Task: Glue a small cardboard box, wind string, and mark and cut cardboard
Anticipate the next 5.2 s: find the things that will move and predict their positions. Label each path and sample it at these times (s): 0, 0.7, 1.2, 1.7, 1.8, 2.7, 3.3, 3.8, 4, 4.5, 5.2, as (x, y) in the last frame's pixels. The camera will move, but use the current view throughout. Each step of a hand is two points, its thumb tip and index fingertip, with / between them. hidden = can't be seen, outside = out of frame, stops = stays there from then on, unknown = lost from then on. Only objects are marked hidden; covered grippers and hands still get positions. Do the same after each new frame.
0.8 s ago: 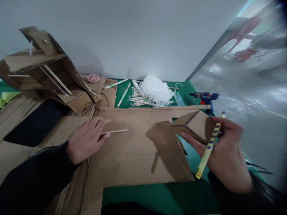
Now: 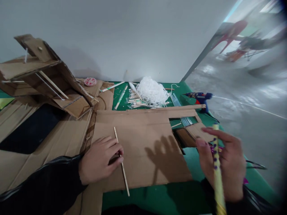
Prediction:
yellow pencil with blue dots: (217, 170) (172, 160) (165, 156) (165, 157) (164, 157) (163, 157) (162, 159) (162, 160) (163, 161) (158, 168) (156, 168)
left hand: (122, 157)/(121, 157) (122, 159)/(126, 153) stops
right hand: (195, 139)/(203, 131) (138, 146)/(137, 159) (134, 146)/(142, 159) (134, 147)/(144, 159) (134, 147)/(144, 159) (134, 148)/(146, 160) (133, 153)/(146, 162) (133, 155)/(147, 165) (134, 154)/(147, 163) (130, 168)/(146, 174) (130, 175)/(147, 176)

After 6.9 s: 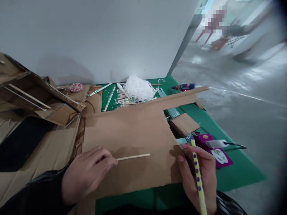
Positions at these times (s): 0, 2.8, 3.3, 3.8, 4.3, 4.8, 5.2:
yellow pencil with blue dots: (198, 178) hidden hidden outside (174, 142) (171, 135) (171, 136)
thin wooden stick: (121, 159) (120, 142) (123, 137) (113, 121) (122, 151) (125, 155) (125, 153)
large notched cardboard sheet: (131, 149) (161, 169) (149, 160) (136, 144) (133, 137) stops
left hand: (108, 162)/(116, 164) (118, 145)/(119, 145) (123, 141)/(122, 140) (114, 125)/(114, 124) (122, 158)/(126, 154) (121, 157)/(127, 156) (123, 154)/(127, 154)

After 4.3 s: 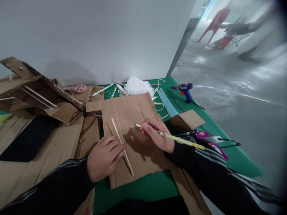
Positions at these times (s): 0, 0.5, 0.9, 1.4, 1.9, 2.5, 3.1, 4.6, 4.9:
yellow pencil with blue dots: (169, 136) (166, 130) stops
thin wooden stick: (122, 145) (125, 149) (125, 147) stops

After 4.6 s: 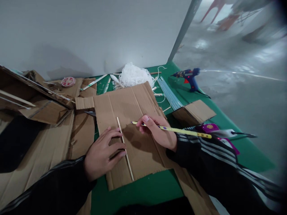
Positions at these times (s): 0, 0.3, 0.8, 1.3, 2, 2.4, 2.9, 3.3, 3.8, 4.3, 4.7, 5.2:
thin wooden stick: (125, 148) (125, 148) (125, 147) (125, 148) (125, 148) (125, 149) (125, 148) (121, 146) (121, 151) (124, 164) (122, 160) (121, 159)
left hand: (122, 150)/(125, 148) (122, 150)/(125, 148) (122, 150)/(125, 148) (122, 150)/(125, 148) (122, 150)/(125, 149) (122, 150)/(125, 149) (122, 150)/(125, 149) (121, 150)/(123, 147) (118, 154)/(125, 149) (125, 179)/(132, 173) (122, 168)/(129, 163) (117, 153)/(124, 148)

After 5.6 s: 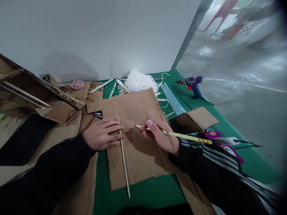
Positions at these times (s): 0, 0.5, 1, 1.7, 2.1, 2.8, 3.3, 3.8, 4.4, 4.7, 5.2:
thin wooden stick: (124, 160) (124, 160) (126, 161) (128, 159) (129, 157) (129, 155) (128, 151) (128, 149) stops
left hand: (117, 141)/(124, 136) (116, 130)/(121, 124) (116, 141)/(118, 133) (128, 163)/(128, 151) (129, 160)/(128, 151) (127, 157)/(127, 149) (128, 156)/(127, 144) (127, 155)/(126, 142) stops

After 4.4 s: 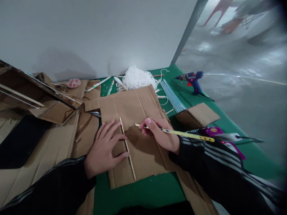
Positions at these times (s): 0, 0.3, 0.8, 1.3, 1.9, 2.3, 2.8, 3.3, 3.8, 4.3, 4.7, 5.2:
yellow pencil with blue dots: (174, 132) (174, 132) (174, 132) (174, 132) (174, 128) (148, 111) (147, 113) (147, 113) (147, 114) (147, 113) (147, 115) (146, 118)
right hand: (145, 119)/(140, 129) (146, 118)/(141, 129) (146, 118)/(141, 129) (146, 118)/(141, 129) (142, 118)/(139, 129) (126, 108)/(134, 118) (126, 110)/(131, 119) (126, 111)/(133, 120) (126, 113)/(134, 122) (127, 113)/(135, 122) (127, 116)/(135, 125) (126, 121)/(136, 128)

